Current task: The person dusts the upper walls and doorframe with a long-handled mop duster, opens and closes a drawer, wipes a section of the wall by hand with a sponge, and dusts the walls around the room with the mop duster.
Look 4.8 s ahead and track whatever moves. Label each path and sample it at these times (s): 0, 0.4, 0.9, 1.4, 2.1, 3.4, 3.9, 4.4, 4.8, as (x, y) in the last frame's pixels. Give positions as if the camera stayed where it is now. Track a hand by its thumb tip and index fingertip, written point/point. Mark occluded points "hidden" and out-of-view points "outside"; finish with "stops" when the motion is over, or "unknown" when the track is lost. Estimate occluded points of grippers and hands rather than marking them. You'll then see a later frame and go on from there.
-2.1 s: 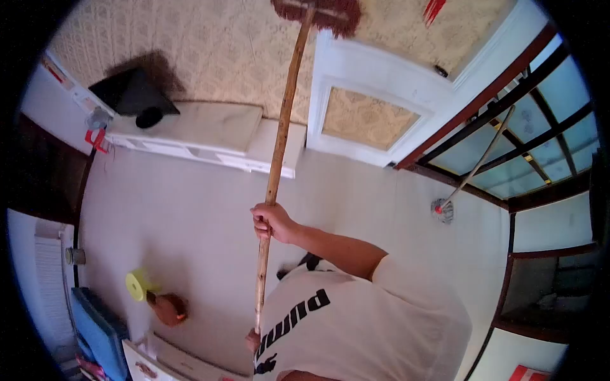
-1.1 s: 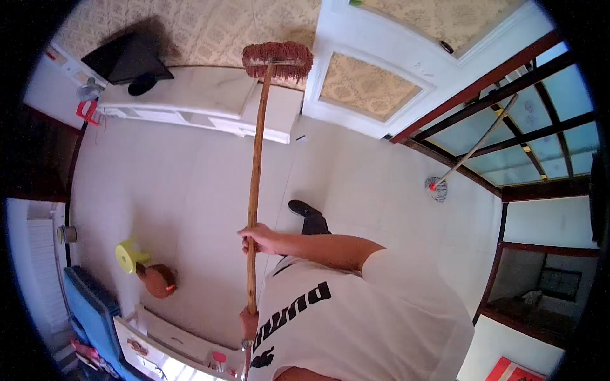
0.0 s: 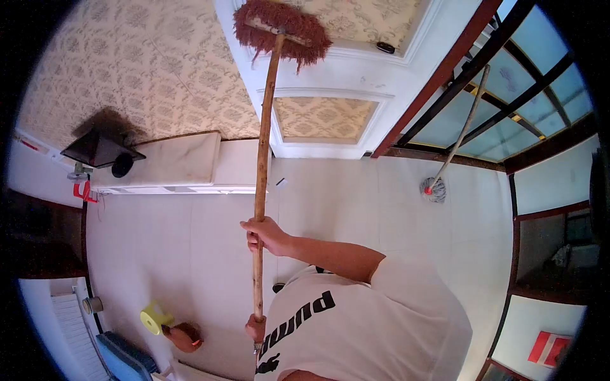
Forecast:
red mop duster with wooden handle: (263, 162) (293, 168) (254, 169) (282, 168) (268, 166) (256, 205) (243, 248) (234, 270) (234, 285)
black key fob: (385, 47) (385, 47) (385, 47) (385, 47) (385, 47) (381, 44) (366, 111) (350, 173) hidden
left hand: (262, 316)/(258, 317) (262, 306)/(260, 309) (256, 318)/(254, 320) (267, 312)/(262, 312) (261, 315)/(259, 317) (267, 339)/(265, 344) (277, 345)/(276, 346) (279, 345)/(278, 347) (260, 329)/(260, 331)
right hand: (242, 222)/(255, 229) (264, 210)/(274, 220) (236, 225)/(251, 233) (258, 218)/(271, 226) (244, 225)/(259, 231) (384, 54)/(382, 40) (379, 54)/(380, 45) (338, 166)/(342, 167) (304, 230)/(306, 232)

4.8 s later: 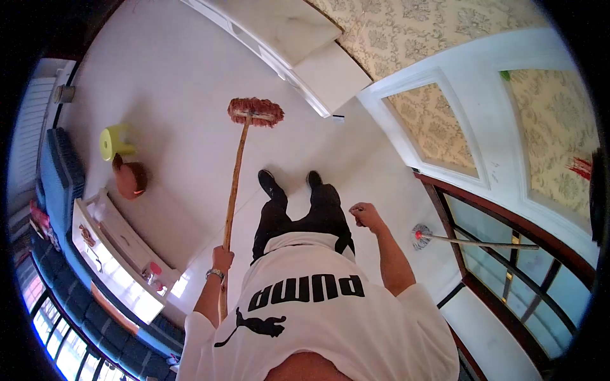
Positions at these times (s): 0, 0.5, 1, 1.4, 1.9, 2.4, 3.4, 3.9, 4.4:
red mop duster with wooden handle: (234, 190) (255, 175) (246, 173) (243, 176) (250, 172) (252, 176) stops
yellow and white plastic card: (338, 118) (338, 118) (332, 124) (326, 128) (319, 135) (301, 125) (257, 105) (289, 98) (297, 96)
white cabinet drawer: (305, 91) (305, 91) (305, 91) (305, 91) (305, 91) (280, 77) (273, 90) stops
left hand: (231, 254)/(229, 256) (263, 245)/(258, 245) (265, 240)/(264, 241) (263, 239)/(261, 240) (264, 229)/(264, 229) (263, 235)/(261, 238) stops
right hand: (353, 211)/(352, 213) (354, 145)/(356, 147) (335, 119)/(337, 114) (329, 118)/(330, 114) (318, 136)/(320, 132) (279, 87)/(282, 85) (259, 106)/(260, 104) (289, 98)/(290, 99) (296, 99)/(298, 97)

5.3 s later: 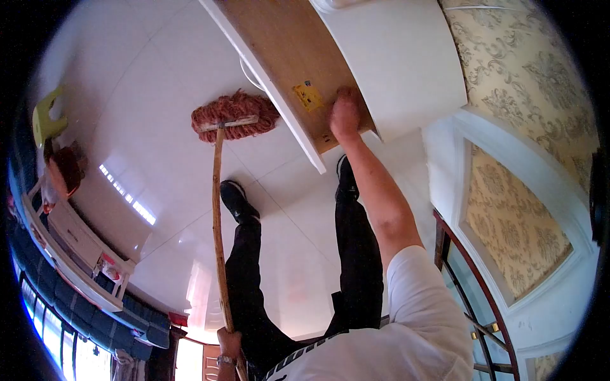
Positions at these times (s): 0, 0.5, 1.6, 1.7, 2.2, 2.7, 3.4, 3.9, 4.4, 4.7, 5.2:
red mop duster with wooden handle: (217, 219) (216, 222) (208, 241) (201, 243) (184, 256) (174, 248) (201, 285) (304, 372) (381, 379) outside outside
white cabinet drawer: (284, 69) (284, 69) (322, 44) (322, 44) (323, 44) (308, 35) (336, 53) stops
left hand: (238, 334)/(234, 334) (237, 333)/(234, 334) (239, 355)/(237, 359) (240, 362)/(238, 365) (238, 362)/(237, 365) (218, 368)/(216, 371) outside outside outside outside outside
right hand: (335, 101)/(343, 90) (277, 157)/(281, 139) (336, 106)/(346, 95) (336, 106)/(346, 97) (318, 87)/(331, 73) (307, 48)/(325, 58) (284, 324)/(287, 323) (468, 369)/(465, 361) (531, 374)/(536, 368) unknown

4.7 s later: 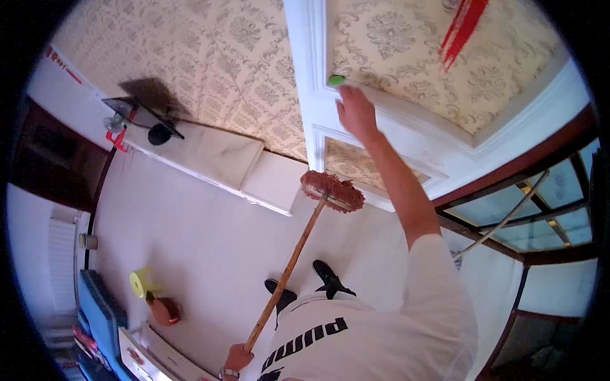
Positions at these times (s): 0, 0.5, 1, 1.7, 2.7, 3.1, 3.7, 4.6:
red mop duster with wooden handle: (291, 265) (267, 313) (240, 328) (237, 303) (253, 285) stops
small green object: (335, 80) (336, 92) (276, 246) (256, 214) (250, 207) (252, 205) (243, 219) (274, 216)
white cabinet drawer: (250, 198) (250, 198) (250, 198) (250, 198) (246, 196) (247, 196) (235, 203) (239, 202)
left hand: (252, 354)/(247, 353) (256, 363)/(252, 365) (238, 363)/(237, 364) (233, 334)/(234, 335) (245, 324)/(245, 326) stops
right hand: (342, 103)/(342, 93) (333, 97)/(336, 92) (271, 237)/(269, 237) (256, 217)/(257, 217) (249, 206)/(251, 205) (251, 207)/(253, 206) (242, 220)/(242, 217) (274, 216)/(276, 214)

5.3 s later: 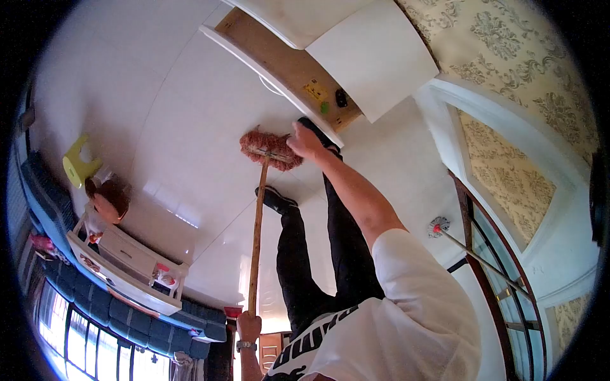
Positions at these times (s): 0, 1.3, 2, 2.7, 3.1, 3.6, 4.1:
red mop duster with wooden handle: (258, 229) (220, 233) (234, 278) (240, 299) (283, 304) (379, 344) (470, 309)
left hand: (255, 318)/(252, 319) (246, 330)/(245, 331) (239, 342)/(238, 344) (247, 364)/(246, 367) (231, 368)/(227, 370) (234, 364)/(229, 365) (254, 357)/(247, 357)
right hand: (291, 137)/(295, 126) (300, 172)/(301, 172) (227, 212)/(231, 217) (232, 275)/(236, 278) (265, 302)/(268, 301) outside outside

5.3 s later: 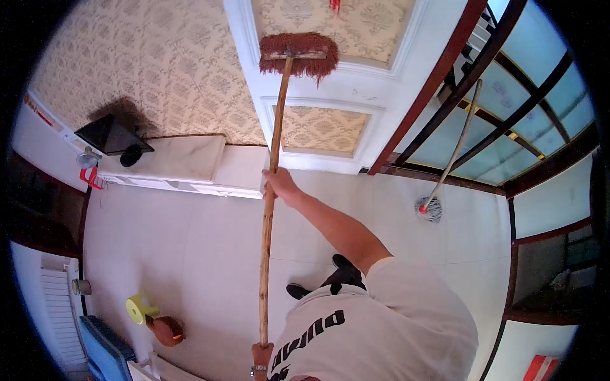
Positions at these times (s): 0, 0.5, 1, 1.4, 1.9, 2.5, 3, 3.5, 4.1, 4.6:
red mop duster with wooden handle: (270, 195) (341, 181) (330, 186) (282, 188) (326, 189) (330, 189) (289, 183) (338, 216) (291, 220) (332, 212)
left hand: (272, 344)/(268, 349) (314, 354)/(310, 359) (318, 356)/(314, 361) (300, 354)/(298, 359) (296, 355)/(293, 361) (312, 349)/(309, 354) (312, 349)/(309, 356) (307, 354)/(305, 358) stops
right hand: (265, 172)/(269, 179) (346, 183)/(346, 189) (328, 197)/(330, 203) (281, 189)/(284, 194) (323, 200)/(325, 204) (326, 190)/(327, 197) (284, 186)/(288, 191) (331, 201)/(333, 204) (282, 190)/(286, 192) (326, 211)/(328, 213)

